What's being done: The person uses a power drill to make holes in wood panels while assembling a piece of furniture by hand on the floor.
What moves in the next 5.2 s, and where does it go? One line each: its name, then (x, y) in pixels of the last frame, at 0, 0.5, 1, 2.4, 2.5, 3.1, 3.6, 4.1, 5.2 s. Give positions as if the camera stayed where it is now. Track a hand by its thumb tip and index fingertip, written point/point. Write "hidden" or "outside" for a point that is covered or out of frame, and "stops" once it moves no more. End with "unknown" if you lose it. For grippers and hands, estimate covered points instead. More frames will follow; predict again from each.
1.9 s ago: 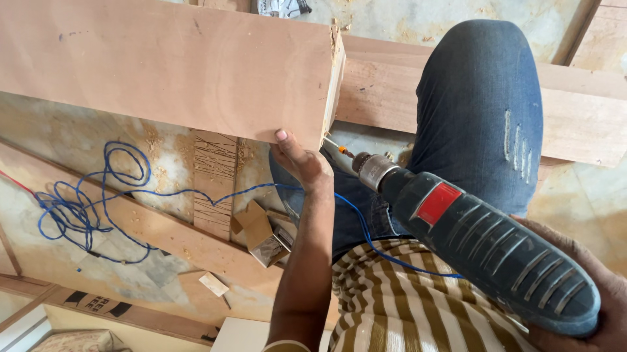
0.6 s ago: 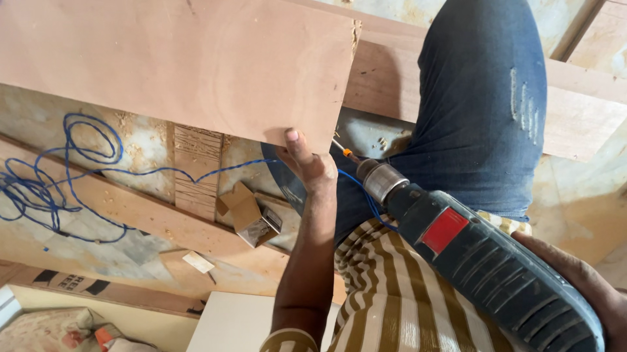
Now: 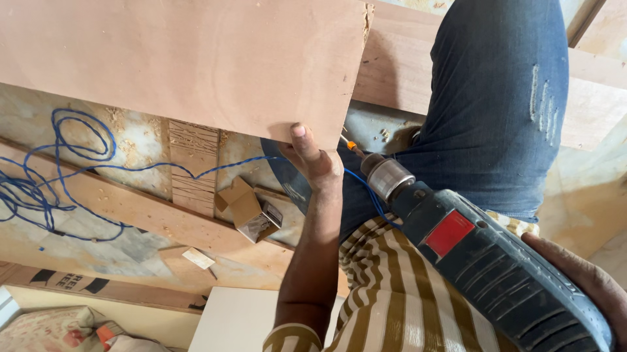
corded power drill: (480, 262) (475, 261) (468, 260) (464, 202) (465, 198) (469, 177) (469, 186) (540, 144) (382, 144)
left hand: (300, 129)/(293, 99) (299, 130)/(295, 99) (300, 128)/(298, 98) (304, 123)/(290, 103) (296, 127)/(296, 97) (269, 74)/(256, 69) (264, 73)/(252, 62) (310, 111)/(296, 76) (302, 186)/(286, 178)
right hand: (519, 312)/(513, 234) (518, 310)/(508, 232) (510, 302)/(493, 226) (517, 241)/(498, 168) (515, 231)/(501, 159) (487, 228)/(479, 201) (487, 230)/(475, 201) (549, 179)/(531, 144) (424, 139)/(416, 137)

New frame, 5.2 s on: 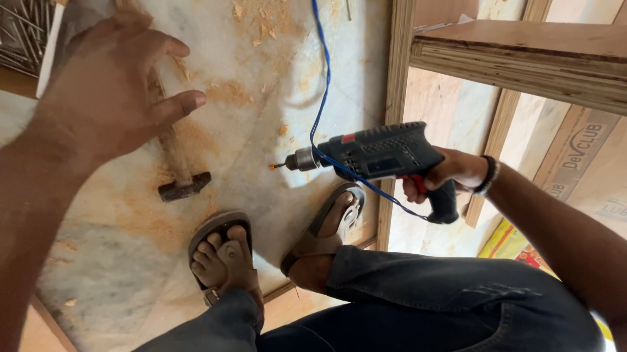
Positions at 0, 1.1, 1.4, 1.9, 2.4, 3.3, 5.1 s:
corded power drill: (382, 156) (419, 155) (455, 186) (455, 186) (455, 186) (455, 186) outside
left hand: (202, 100)/(177, 50) outside outside outside outside outside unknown
right hand: (431, 186)/(404, 180) (409, 173)/(410, 164) outside/(621, 47) outside outside (475, 102)/(460, 112) outside

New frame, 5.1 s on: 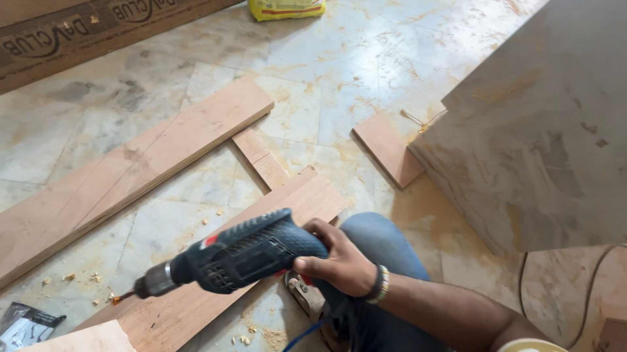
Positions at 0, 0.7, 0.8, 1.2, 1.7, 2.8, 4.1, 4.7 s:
corded power drill: (245, 256) (255, 259) (253, 259) (276, 245) (267, 234) (248, 248) (214, 271) (245, 260)
thin metal screw: hidden hidden hidden hidden (120, 311) (140, 313) hidden hidden
right hand: (297, 266)/(295, 247) (302, 259)/(301, 245) (301, 259)/(300, 245) (316, 248)/(310, 238) (312, 245)/(310, 228) (277, 249)/(274, 251) (228, 265)/(232, 270) (274, 243)/(269, 249)

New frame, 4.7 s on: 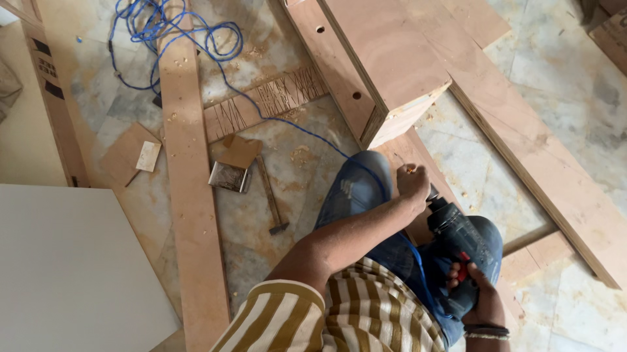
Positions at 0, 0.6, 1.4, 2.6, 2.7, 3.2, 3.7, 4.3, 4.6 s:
corded power drill: (458, 238) (475, 225) (445, 194) (441, 194) (441, 193) (446, 187) (455, 190) stops
left hand: (422, 171)/(416, 168) (429, 162)/(430, 161) (416, 155)/(405, 154) (392, 146)/(401, 151) stops
right hand: (472, 267)/(461, 260) (479, 249)/(473, 240) (453, 212)/(444, 207) (452, 206)/(436, 209) (449, 203)/(436, 208) (451, 197)/(442, 201) (463, 201)/(454, 204) (465, 201)/(457, 200) (464, 200)/(456, 199)

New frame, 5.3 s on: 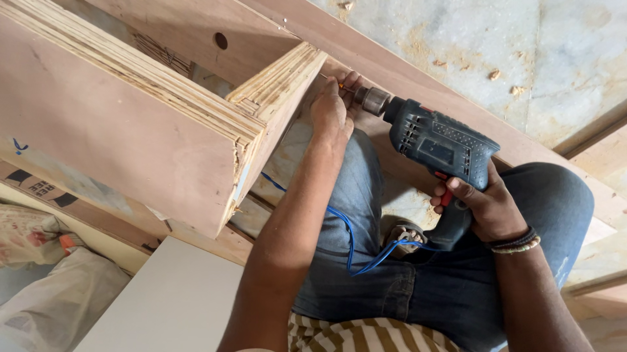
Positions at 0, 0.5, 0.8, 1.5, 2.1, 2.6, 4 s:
corded power drill: (441, 144) (437, 144) (436, 143) (427, 148) (438, 152) (436, 148) (419, 148)
left hand: (331, 77)/(345, 74) (329, 75)/(344, 74) (328, 75)/(345, 72) (370, 82)/(344, 73) (483, 168)/(433, 145) (479, 167)/(431, 142) (468, 158)/(424, 139)
right hand: (450, 181)/(449, 162) (445, 189)/(435, 169) (436, 188)/(430, 170) (429, 195)/(432, 174) (427, 193)/(430, 182) (422, 192)/(426, 180) (420, 179)/(417, 178)

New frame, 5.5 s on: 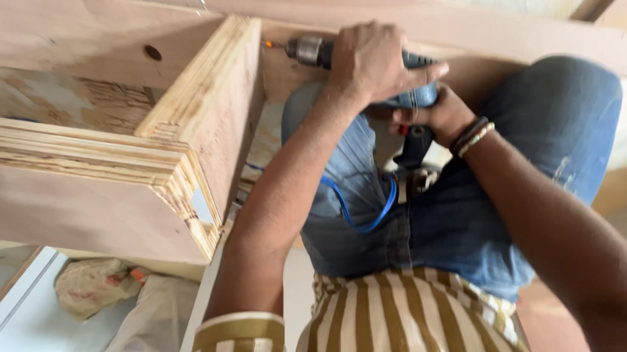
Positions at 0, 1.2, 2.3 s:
corded power drill: (392, 78) (374, 74) (411, 73)
left hand: (444, 77)/(388, 68) (242, 173)/(249, 163) (243, 166)/(203, 135)
right hand: (399, 120)/(399, 107) (386, 109)/(384, 105) (423, 115)/(414, 99)

